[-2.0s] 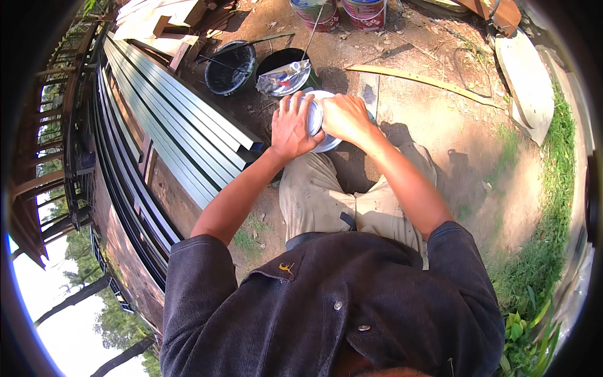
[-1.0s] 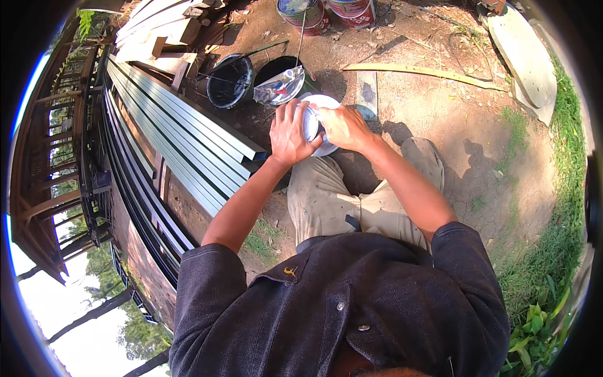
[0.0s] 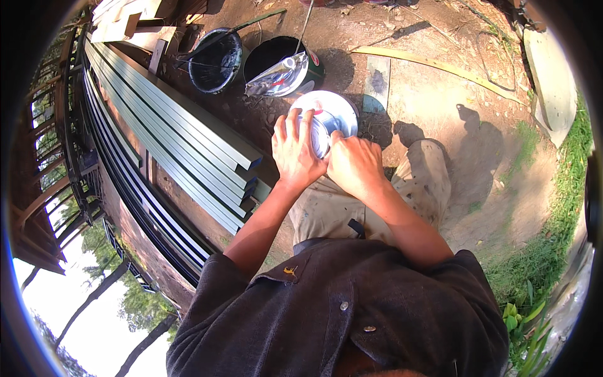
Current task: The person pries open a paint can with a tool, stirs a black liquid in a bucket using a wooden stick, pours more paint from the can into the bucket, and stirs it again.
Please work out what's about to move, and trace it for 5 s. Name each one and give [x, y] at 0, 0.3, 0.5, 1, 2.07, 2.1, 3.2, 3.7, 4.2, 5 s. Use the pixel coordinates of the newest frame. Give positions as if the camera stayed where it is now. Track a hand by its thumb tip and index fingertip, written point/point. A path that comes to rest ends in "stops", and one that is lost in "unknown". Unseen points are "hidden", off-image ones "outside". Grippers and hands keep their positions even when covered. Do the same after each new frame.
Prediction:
small metal prying tool: [331, 134] [333, 139] [330, 142] [329, 145] [337, 141] [336, 142] [340, 148] [340, 145] [339, 146] [332, 143]
left hand: [333, 145]/[309, 110] [329, 149]/[310, 110] [328, 152]/[310, 113] [326, 154]/[308, 110] [328, 151]/[315, 106] [327, 151]/[315, 106] [332, 147]/[303, 104] [327, 157]/[296, 105] [329, 160]/[293, 109] [323, 152]/[317, 109]

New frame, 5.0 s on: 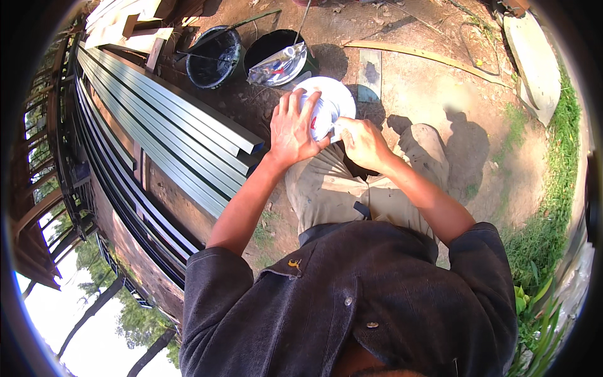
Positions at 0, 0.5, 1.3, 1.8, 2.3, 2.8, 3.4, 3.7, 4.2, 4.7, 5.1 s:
small metal prying tool: [334, 125] [330, 129] [322, 129] [327, 132] [338, 112] [339, 118] [339, 117] [345, 123] [345, 127] [343, 122] [332, 122]
left hand: [325, 135]/[319, 92] [322, 137]/[317, 94] [319, 137]/[310, 95] [322, 138]/[308, 96] [328, 135]/[308, 86] [330, 136]/[315, 93] [329, 132]/[311, 93] [338, 127]/[307, 87] [334, 132]/[327, 90] [333, 128]/[321, 89] [327, 128]/[312, 91]
right hand: [343, 132]/[342, 131] [332, 133]/[332, 128] [330, 134]/[330, 129] [336, 141]/[335, 138] [344, 119]/[347, 121] [344, 120]/[343, 121] [345, 122]/[343, 119] [358, 128]/[350, 120] [353, 129]/[347, 124] [346, 122]/[349, 120] [338, 122]/[339, 121]

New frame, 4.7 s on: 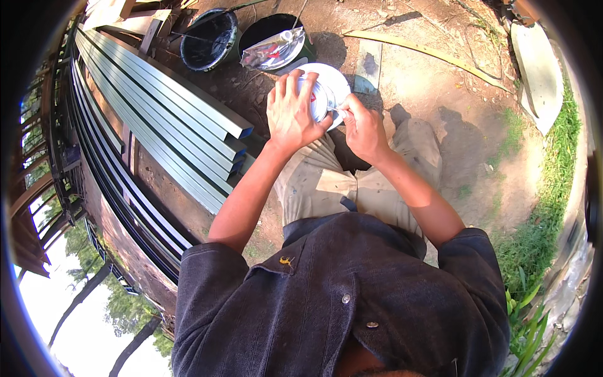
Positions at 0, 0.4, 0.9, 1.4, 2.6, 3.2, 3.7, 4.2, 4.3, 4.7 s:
round metal can lid: [312, 101] [306, 102] [300, 98] [304, 97] [307, 100] [309, 102] [313, 103] [308, 104] stops
small metal prying tool: [336, 110] [325, 109] [321, 102] [327, 104] hidden [328, 108] [326, 111] [325, 114] stops
left hand: [326, 116]/[316, 75] [320, 115]/[307, 76] [316, 110]/[295, 71] [319, 111]/[306, 65] [319, 113]/[304, 72] [321, 116]/[307, 74] [326, 116]/[310, 76] [317, 121]/[305, 75] stops
right hand: [340, 110]/[344, 108] [331, 109]/[333, 109] [330, 103]/[330, 102] [336, 114]/[334, 97] [333, 109]/[322, 90] [336, 114]/[339, 114] [345, 122]/[342, 115] [335, 123]/[333, 117] [334, 122]/[331, 116] [328, 123]/[327, 118]

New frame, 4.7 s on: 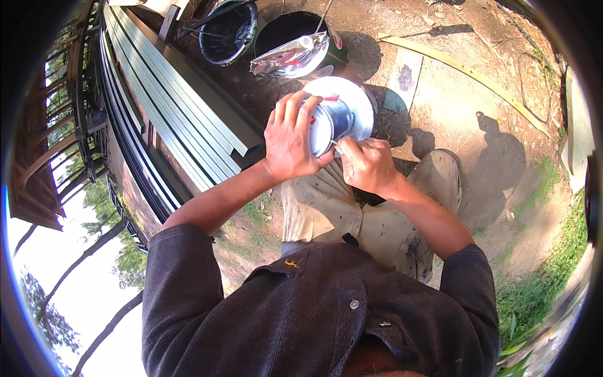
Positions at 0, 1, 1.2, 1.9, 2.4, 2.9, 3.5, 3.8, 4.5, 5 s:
round metal can lid: [317, 129] [321, 130] [323, 129] [329, 130] [324, 132] [316, 137] [315, 129] [319, 133] [315, 131] [324, 131]
small metal prying tool: [334, 142] [340, 144] [343, 142] [352, 145] [342, 145] [331, 150] hidden hidden [332, 144] [346, 146]
left hand: [328, 147]/[318, 96] [330, 148]/[321, 96] [337, 147]/[317, 94] [338, 150]/[338, 98] [346, 147]/[326, 99] [337, 150]/[317, 102] [333, 143]/[317, 101] [341, 145]/[321, 101] [334, 144]/[315, 97] [328, 156]/[343, 104]
right hand: [341, 152]/[341, 148] [345, 146]/[343, 142] [353, 151]/[350, 146] [359, 159]/[364, 154] [353, 167]/[352, 159] [346, 170]/[340, 157] [333, 165]/[339, 157] [349, 165]/[349, 155] [344, 159]/[344, 154] [360, 163]/[359, 155]

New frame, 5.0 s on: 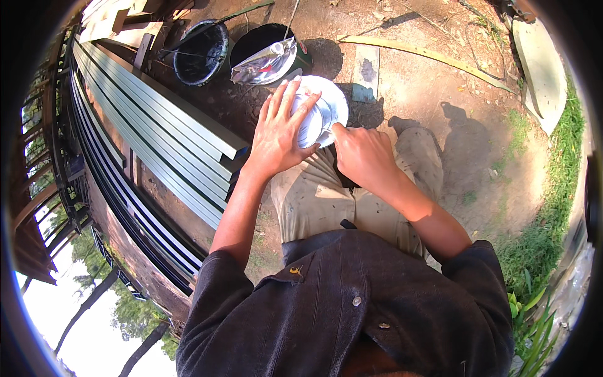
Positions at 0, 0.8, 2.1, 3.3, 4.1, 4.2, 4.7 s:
round metal can lid: [305, 122] [305, 119] [308, 108] [313, 117] [303, 122] [305, 121] [306, 125]
small metal prying tool: [328, 131] [326, 125] [315, 132] hidden hidden hidden hidden
left hand: [313, 146]/[319, 93] [321, 139]/[308, 91] [317, 142]/[304, 100] [326, 115]/[290, 87] [328, 127]/[317, 92] [327, 127]/[323, 93] [325, 127]/[321, 99]
right hand: [344, 143]/[341, 137] [340, 140]/[342, 135] [329, 135]/[324, 128] [325, 140]/[334, 85] [313, 137]/[313, 85] [313, 133]/[316, 83] [315, 130]/[316, 87]

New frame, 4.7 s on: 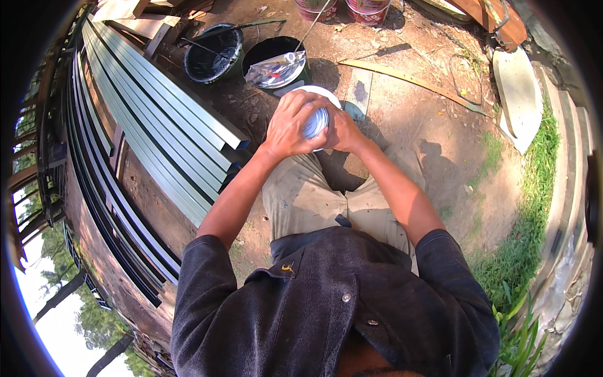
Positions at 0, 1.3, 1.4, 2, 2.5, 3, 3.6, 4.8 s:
small blue paint can: [321, 124] [304, 120] stops
round metal can lid: [312, 121] [244, 124] [238, 131] [195, 157] [190, 162] stops
left hand: [324, 129]/[324, 103] [207, 122]/[234, 87] [196, 135]/[224, 97] [169, 178]/[182, 164] [226, 197]/[225, 184] [301, 217]/[281, 198] [282, 193]/[278, 173] [217, 57]/[219, 55]
right hand: [311, 136]/[316, 98] [310, 145]/[319, 88] [312, 148]/[324, 88] [358, 144]/[375, 109] [392, 202]/[385, 192] [383, 258]/[352, 275] [375, 177]/[375, 163] [382, 160]/[381, 160]

